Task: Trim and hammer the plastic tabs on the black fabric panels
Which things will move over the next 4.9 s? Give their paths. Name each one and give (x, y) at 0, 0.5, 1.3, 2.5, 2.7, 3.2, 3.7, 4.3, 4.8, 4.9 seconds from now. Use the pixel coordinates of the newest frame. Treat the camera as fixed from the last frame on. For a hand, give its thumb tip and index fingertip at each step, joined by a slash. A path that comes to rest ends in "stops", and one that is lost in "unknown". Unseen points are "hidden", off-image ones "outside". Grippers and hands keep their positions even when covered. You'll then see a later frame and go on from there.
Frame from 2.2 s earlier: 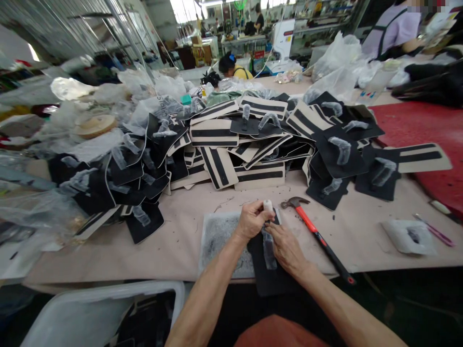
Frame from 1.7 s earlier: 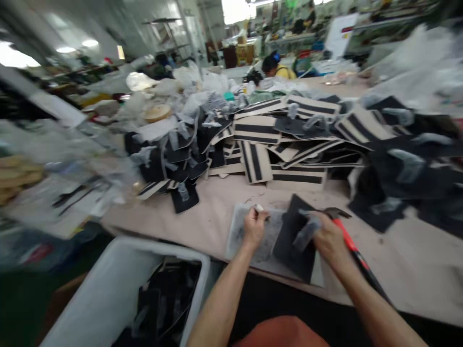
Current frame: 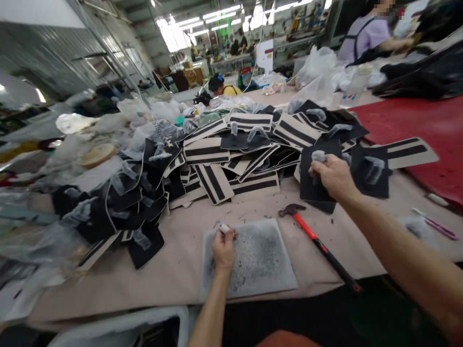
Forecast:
claw hammer with red and black handle: (317, 241) (317, 241) (317, 241) (316, 248) (313, 226) (307, 227) (308, 234) (321, 248) stops
small white punch tool: (225, 229) (226, 231) (249, 218) (259, 221) (261, 224) (262, 223) (261, 224) stops
black panel with plastic-wrapped handle: (320, 172) (267, 258) (270, 262) (273, 263) stops
left hand: (231, 229)/(230, 229) (232, 230)/(231, 229) (254, 218)/(254, 217) (263, 225)/(264, 224) (263, 228)/(265, 225) (263, 229)/(265, 226) (263, 228)/(265, 227) (261, 230)/(266, 221) (270, 228)/(265, 227) (268, 227)/(263, 228)
right hand: (313, 165)/(311, 170) (266, 260)/(270, 240) (259, 254)/(260, 241) (307, 244)/(310, 245) (307, 225)/(308, 236) (302, 232)/(311, 240) (302, 236)/(310, 244) (271, 252)/(259, 241) (268, 251)/(258, 244) (268, 251)/(258, 245)

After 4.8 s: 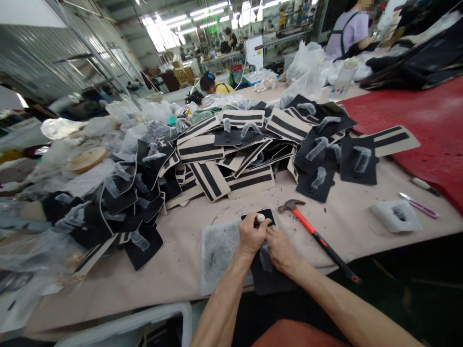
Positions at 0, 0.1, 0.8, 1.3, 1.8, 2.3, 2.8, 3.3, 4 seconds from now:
claw hammer with red and black handle: (316, 235) (316, 235) (316, 235) (316, 235) (316, 235) (316, 235) (315, 234) (304, 208) (294, 212)
small white punch tool: (260, 219) (257, 219) (216, 213) (241, 210) (245, 214) (247, 214) (258, 220) stops
black panel with plastic-wrapped handle: (271, 254) (270, 254) (257, 239) (269, 254) stops
left hand: (266, 219)/(262, 219) (264, 218)/(260, 219) (225, 211)/(224, 210) (248, 211)/(247, 209) (250, 214)/(248, 212) (252, 214)/(251, 214) (260, 222)/(261, 218) stops
right hand: (265, 241)/(256, 236) (265, 242)/(255, 236) (272, 233)/(269, 223) (262, 238)/(264, 225) (256, 243)/(263, 229) (256, 243)/(263, 229) (308, 231)/(310, 228) (295, 215)/(300, 224) (286, 216)/(293, 223)

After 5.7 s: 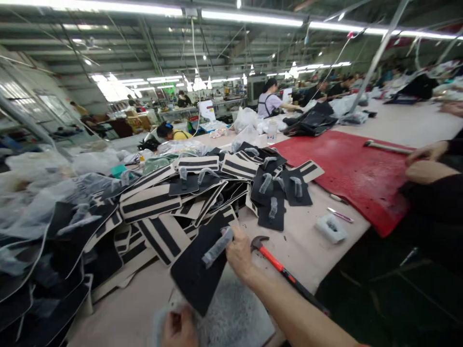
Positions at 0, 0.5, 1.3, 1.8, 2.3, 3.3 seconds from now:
small white punch tool: (176, 305) (179, 306) (180, 311) (181, 309) (214, 272) (217, 270)
black panel with plastic-wrapped handle: (272, 212) (270, 209) (233, 318) (243, 319) stops
left hand: (186, 300)/(186, 310) (186, 305)/(187, 307) (189, 306)/(190, 310) (189, 304)/(190, 307) (218, 270)/(218, 268) (223, 271)/(223, 270)
right hand: (223, 241)/(218, 246) (256, 216)/(260, 206) (238, 305)/(232, 280) (239, 328)/(237, 296) (234, 329)/(236, 290) (235, 329)/(237, 290)

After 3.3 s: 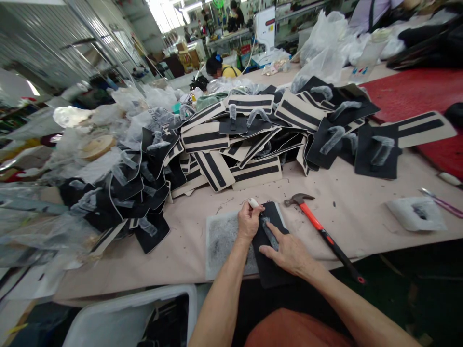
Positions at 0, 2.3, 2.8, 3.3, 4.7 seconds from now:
small white punch tool: (254, 203) (257, 212) (249, 201) (235, 183) (249, 206)
black panel with plastic-wrapped handle: (273, 245) (267, 213) hidden hidden (272, 244)
left hand: (259, 206)/(259, 206) (265, 217)/(267, 205) unknown

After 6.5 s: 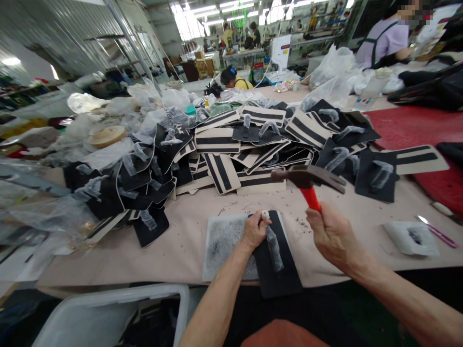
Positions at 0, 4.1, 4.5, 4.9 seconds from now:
claw hammer with red and black handle: (315, 207) (319, 243) stops
small white punch tool: (265, 215) hidden (223, 216) (225, 219)
black panel with plastic-wrapped handle: (376, 175) hidden (320, 210) (322, 211)
beige panel with black stripes: (415, 159) (415, 159) (386, 193) (391, 198)

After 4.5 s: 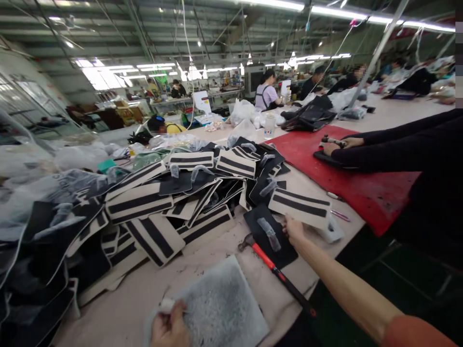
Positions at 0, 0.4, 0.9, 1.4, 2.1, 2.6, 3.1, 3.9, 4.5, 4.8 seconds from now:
claw hammer with red and black handle: (275, 270) (275, 270) (275, 270) (275, 270) (275, 270) (275, 270) (281, 282) (256, 263) (277, 262) (281, 272)
small white punch tool: (167, 307) (169, 311) (171, 311) (172, 309) (211, 269) (216, 268) (227, 270) (224, 273) stops
black panel with plastic-wrapped handle: (270, 235) (270, 238) (273, 241) (238, 309) (242, 316) (242, 316) (242, 322) stops
left hand: (178, 302)/(178, 309) (178, 308)/(179, 312) (179, 308)/(180, 313) (183, 304)/(182, 306) (216, 268)/(217, 266) (224, 270)/(223, 267) (228, 274)/(231, 268) (227, 274)/(230, 270) (227, 274)/(226, 260) (226, 276)/(228, 261)
right hand: (287, 213)/(282, 222) (273, 226)/(273, 222) (263, 228)/(265, 218) (231, 296)/(231, 285) (228, 298)/(229, 285) (241, 286)/(240, 278) (268, 272)/(268, 274) (252, 267)/(261, 270) (272, 261)/(274, 263) (238, 301)/(224, 294)

